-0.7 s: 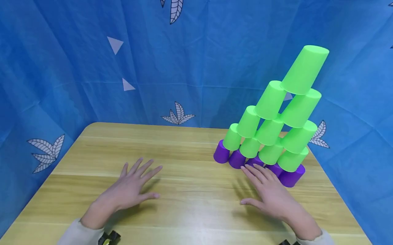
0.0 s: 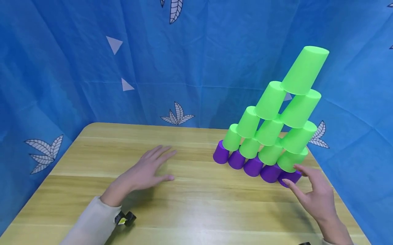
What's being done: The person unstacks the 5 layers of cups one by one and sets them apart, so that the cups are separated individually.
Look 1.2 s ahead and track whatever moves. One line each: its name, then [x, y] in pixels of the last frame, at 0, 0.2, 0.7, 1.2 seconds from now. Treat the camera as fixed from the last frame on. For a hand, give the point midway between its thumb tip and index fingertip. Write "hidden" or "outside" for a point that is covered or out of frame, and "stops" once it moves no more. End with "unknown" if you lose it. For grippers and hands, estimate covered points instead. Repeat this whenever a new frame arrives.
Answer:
left hand: [178, 163] [184, 151] [207, 127] [236, 100]
right hand: [291, 174] [300, 166] [301, 167] [297, 168]

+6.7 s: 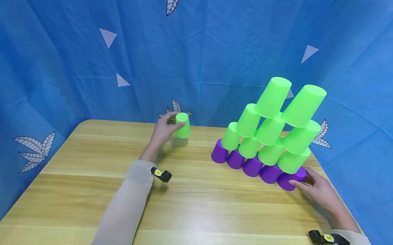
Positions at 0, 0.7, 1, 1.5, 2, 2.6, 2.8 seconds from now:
green plastic cup: [182, 125] [188, 128] [189, 129] [190, 131] [193, 135] stops
left hand: [184, 118] [189, 122] [190, 123] [189, 122] [194, 111] [233, 98] [247, 93]

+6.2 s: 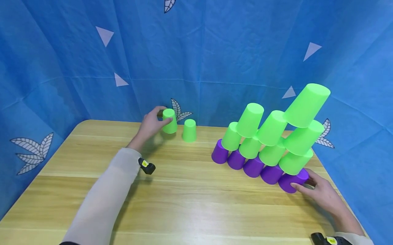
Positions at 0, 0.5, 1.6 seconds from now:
green plastic cup: [170, 121] [174, 128] [173, 131]

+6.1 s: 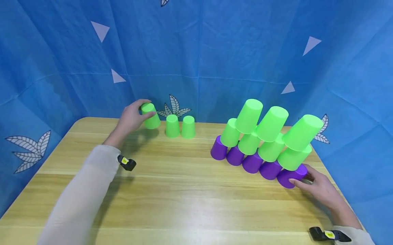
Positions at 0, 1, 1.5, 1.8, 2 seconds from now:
green plastic cup: [150, 116] [156, 126] stops
left hand: [155, 107] [160, 117] [161, 113] [169, 108] [180, 107]

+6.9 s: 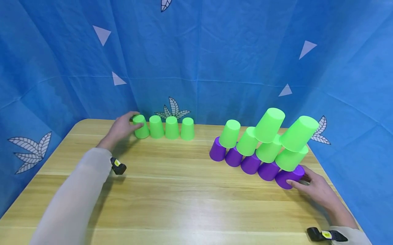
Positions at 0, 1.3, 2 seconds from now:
left hand: [143, 118] [158, 106] [227, 106]

